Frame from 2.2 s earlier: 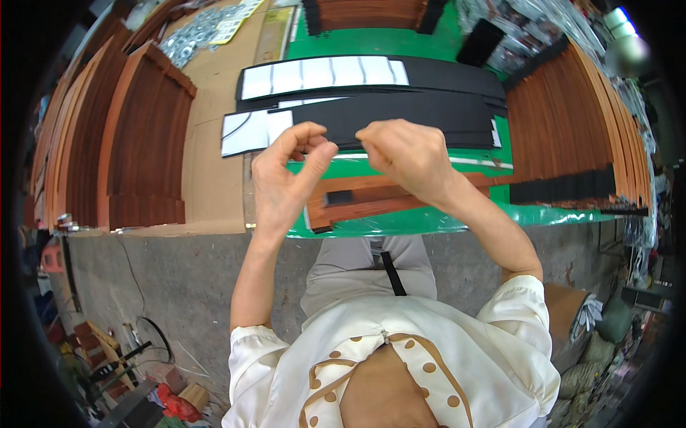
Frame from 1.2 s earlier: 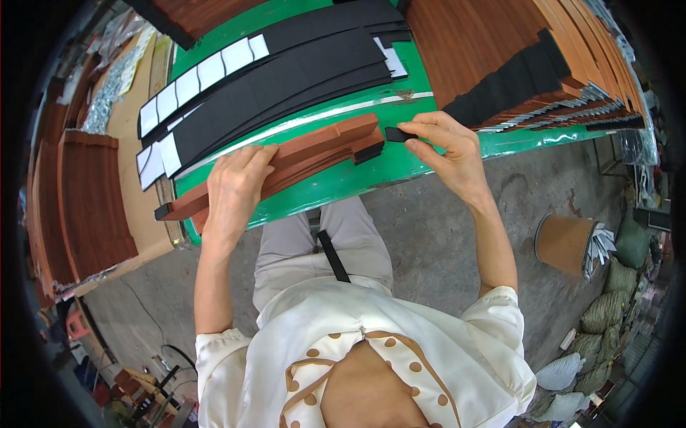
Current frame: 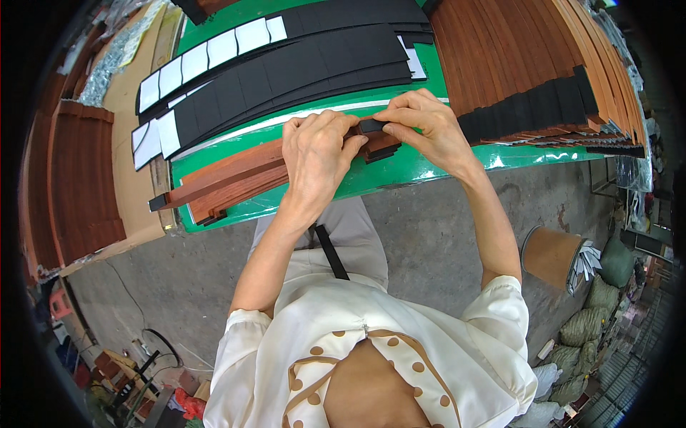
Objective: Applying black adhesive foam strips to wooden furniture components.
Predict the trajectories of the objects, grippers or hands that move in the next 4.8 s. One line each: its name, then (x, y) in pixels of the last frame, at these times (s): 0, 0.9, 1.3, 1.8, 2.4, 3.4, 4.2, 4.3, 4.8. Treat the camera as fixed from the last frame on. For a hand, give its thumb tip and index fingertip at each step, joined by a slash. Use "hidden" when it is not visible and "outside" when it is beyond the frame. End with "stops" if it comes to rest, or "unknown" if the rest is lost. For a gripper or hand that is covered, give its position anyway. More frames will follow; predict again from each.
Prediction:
reddish-brown wooden slat: (268, 168) (269, 169) (270, 166) (272, 166) (273, 166) (273, 165) (276, 162) (270, 161) (288, 145)
small black foam strip: (370, 126) (369, 130) (370, 129) (379, 124) (380, 127) (380, 125) (396, 120) (397, 120) (405, 117)
left hand: (361, 139)/(353, 124) (360, 142)/(354, 127) (363, 140)/(354, 126) (362, 137)/(354, 127) (362, 139)/(356, 129) (362, 137)/(356, 127) (369, 144)/(381, 129) (372, 145)/(382, 128) (160, 210)/(155, 200)

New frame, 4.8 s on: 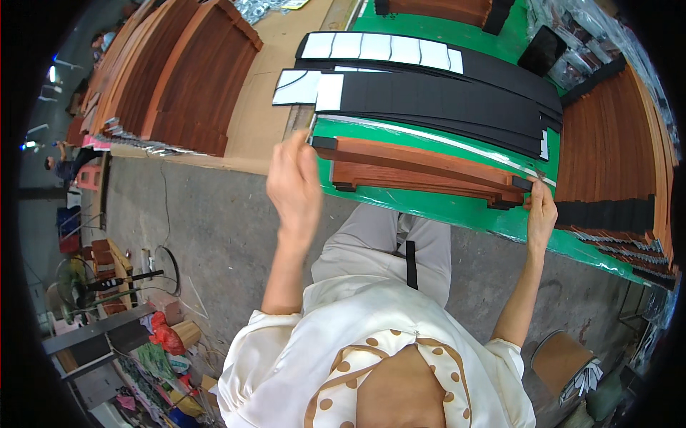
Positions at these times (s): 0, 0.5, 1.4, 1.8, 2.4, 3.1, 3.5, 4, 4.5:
reddish-brown wooden slat: hidden (163, 71) (180, 39) (374, 101) (449, 160) (432, 164) (425, 160) stops
small black foam strip: (522, 184) (511, 198) (514, 203) hidden hidden hidden hidden hidden hidden
left hand: (320, 150)/(317, 139) (335, 179)/(328, 159) (180, 80)/(166, 75) (355, 163)/(362, 143) (349, 153)/(323, 118) (332, 152)/(331, 134) (329, 117)/(335, 101) stops
right hand: (540, 182)/(533, 177) (528, 196)/(533, 184) (540, 181)/(536, 176) (454, 159)/(456, 139) (491, 181)/(486, 159) (476, 167)/(466, 137) (368, 110)/(349, 103) (363, 111)/(339, 106) (370, 114)/(347, 106)

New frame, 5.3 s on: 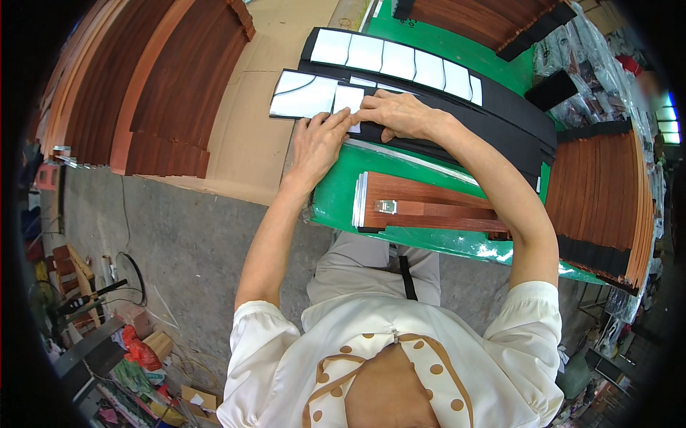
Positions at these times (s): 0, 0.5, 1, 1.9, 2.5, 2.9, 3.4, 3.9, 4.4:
small black foam strip: hidden hidden hidden hidden hidden hidden (369, 130) (419, 123) (467, 212)
left hand: (342, 137)/(349, 117) (342, 138)/(349, 117) (349, 134)/(352, 120) (342, 131)/(347, 122) (344, 130)/(349, 123) (343, 130)/(348, 122) (345, 130)/(350, 123) (348, 132)/(352, 124) (431, 230)/(438, 205)
right hand: (386, 138)/(361, 124) (383, 140)/(362, 118) (385, 140)/(364, 125) (380, 139)/(362, 126) (378, 137)/(367, 125) (384, 137)/(361, 126) (379, 131)/(369, 127) (429, 129)/(431, 120) (488, 217)/(484, 205)

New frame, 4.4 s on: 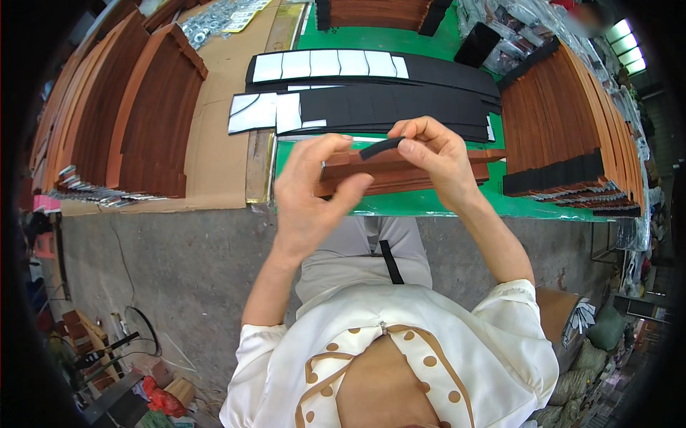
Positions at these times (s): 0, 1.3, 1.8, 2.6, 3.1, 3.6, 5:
reddish-brown wooden slat: (397, 160) (397, 160) (397, 160) (397, 160) (418, 157) (406, 158) (393, 168)
small black foam strip: (382, 147) (388, 200) (385, 233) (410, 233) (467, 220) (503, 175) (482, 156)
left hand: (350, 169)/(340, 140) (364, 207)/(367, 203) (366, 245)/(371, 243) (401, 256)/(399, 223) (420, 179)/(434, 157) (411, 168)/(420, 153) (472, 163)/(469, 153)
right hand: (400, 143)/(397, 138) (418, 198)/(405, 188) (391, 241)/(385, 221) (425, 240)/(423, 225) (472, 228)/(476, 212) (505, 184)/(509, 170) (490, 162)/(489, 151)

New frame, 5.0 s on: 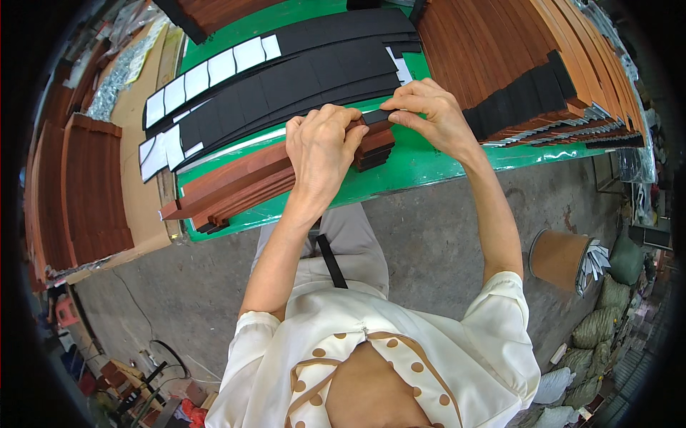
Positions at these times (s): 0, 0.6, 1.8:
left hand: (361, 130)/(353, 119) (365, 127)/(356, 116) (359, 134)/(374, 117)
right hand: (391, 120)/(386, 106) (391, 120)/(386, 108) (405, 108)/(392, 91)

